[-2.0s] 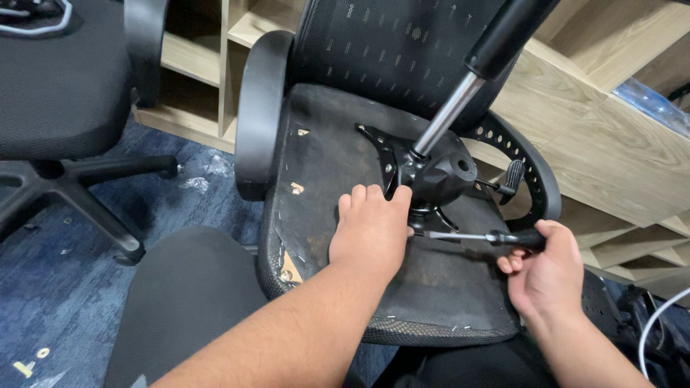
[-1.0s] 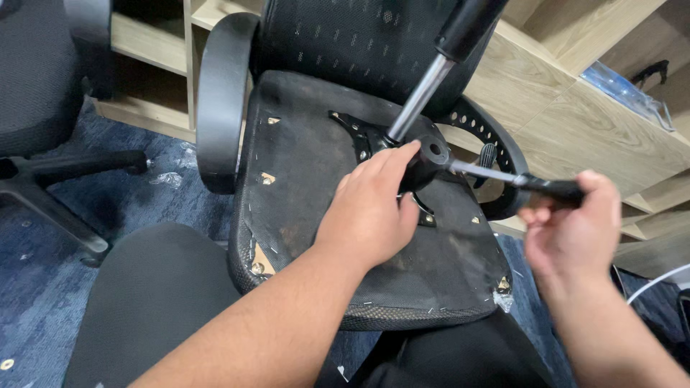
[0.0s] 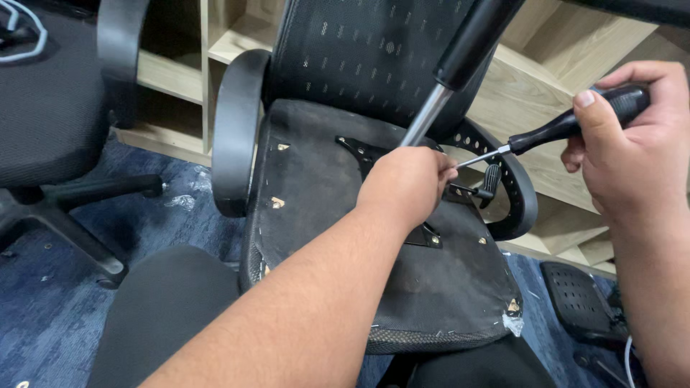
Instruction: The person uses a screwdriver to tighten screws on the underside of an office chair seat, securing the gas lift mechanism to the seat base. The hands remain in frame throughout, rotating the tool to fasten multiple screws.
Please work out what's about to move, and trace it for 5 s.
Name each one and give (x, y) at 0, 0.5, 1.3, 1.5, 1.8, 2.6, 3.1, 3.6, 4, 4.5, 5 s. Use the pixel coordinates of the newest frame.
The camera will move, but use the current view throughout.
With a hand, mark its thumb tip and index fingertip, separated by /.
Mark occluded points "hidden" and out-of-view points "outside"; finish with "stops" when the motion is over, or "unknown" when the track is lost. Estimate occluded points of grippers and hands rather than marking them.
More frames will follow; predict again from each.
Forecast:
black-handled screwdriver: (534, 138) (527, 127) (521, 124) (522, 118) (523, 118) (520, 113) stops
right hand: (583, 94)/(614, 86) (573, 84)/(594, 74) (561, 79)/(577, 63) (567, 80)/(569, 56) (565, 72)/(571, 64) (570, 65)/(575, 49) (559, 70)/(577, 55) (571, 81)/(575, 54) (576, 69)/(576, 50) (555, 69)/(566, 56) (571, 75)/(575, 51)

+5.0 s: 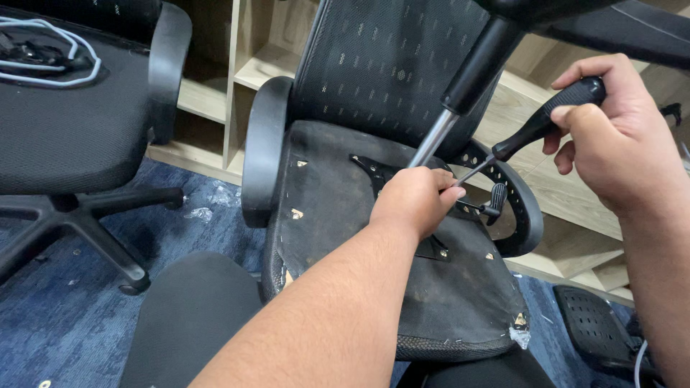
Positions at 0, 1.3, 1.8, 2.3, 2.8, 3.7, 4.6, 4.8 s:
right hand: (561, 107)/(564, 87) (548, 103)/(562, 94) (547, 101)/(561, 94) (543, 103)/(561, 92) (554, 98)/(563, 77) (549, 93)/(558, 81) (549, 95)/(555, 81) (561, 96)/(559, 76)

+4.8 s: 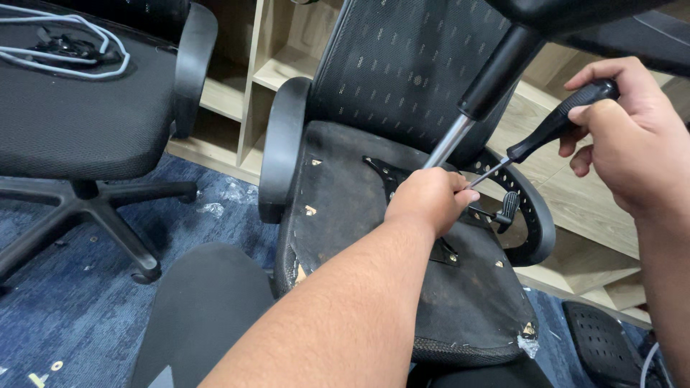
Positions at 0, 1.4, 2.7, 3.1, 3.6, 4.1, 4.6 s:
right hand: (577, 105)/(576, 86) (572, 113)/(584, 85) (572, 103)/(579, 89) (571, 101)/(575, 90) (569, 102)/(578, 93) (574, 107)/(582, 93) (582, 117)/(592, 89)

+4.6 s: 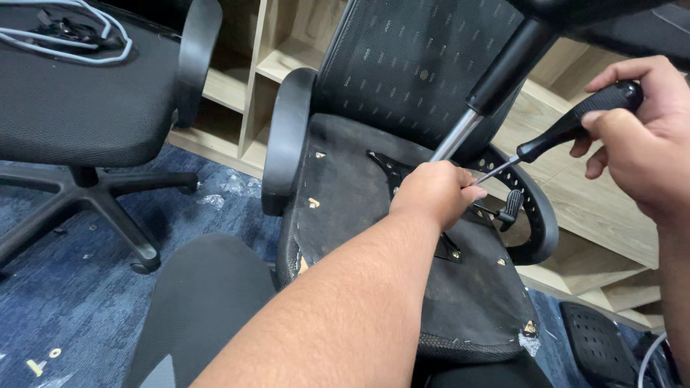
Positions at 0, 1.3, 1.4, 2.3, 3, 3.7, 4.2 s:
right hand: (592, 113)/(603, 85) (586, 101)/(593, 84) (578, 99)/(591, 84) (599, 107)/(603, 100) (598, 105)/(602, 83) (608, 114)/(609, 93) (591, 118)/(596, 99)

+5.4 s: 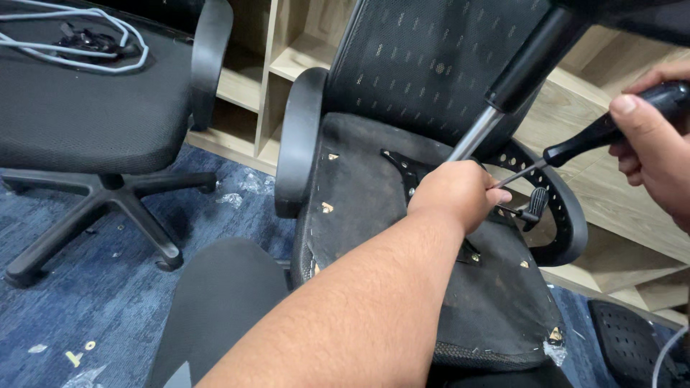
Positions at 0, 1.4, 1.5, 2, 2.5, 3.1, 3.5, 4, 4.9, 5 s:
right hand: (619, 101)/(630, 97) (631, 90)/(638, 84) (625, 95)/(638, 90) (623, 95)/(634, 93) (636, 104)/(647, 85) (632, 104)/(642, 79) (635, 101)/(642, 76) (638, 88)/(640, 78) (629, 99)/(641, 86) (639, 111)/(647, 90)

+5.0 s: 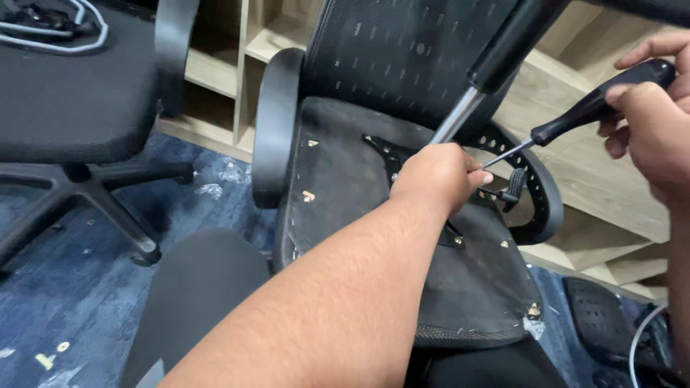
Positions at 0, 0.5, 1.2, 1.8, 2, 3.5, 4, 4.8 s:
black-handled screwdriver: (555, 127) (555, 129) (555, 124) (558, 128) (556, 125) (571, 135) (549, 182) (517, 219)
left hand: (491, 180)/(479, 175) (489, 181)/(479, 174) (491, 179)/(480, 174) (491, 180)/(479, 173) (493, 179)/(482, 171) (494, 181)/(484, 178) (483, 205)/(484, 164) (450, 221)/(432, 158)
right hand: (620, 86)/(628, 64) (621, 99)/(635, 67) (621, 85)/(631, 60) (623, 77)/(629, 72) (628, 98)/(634, 64) (635, 87)/(645, 89) (609, 194)/(595, 202) (568, 223)/(565, 225)

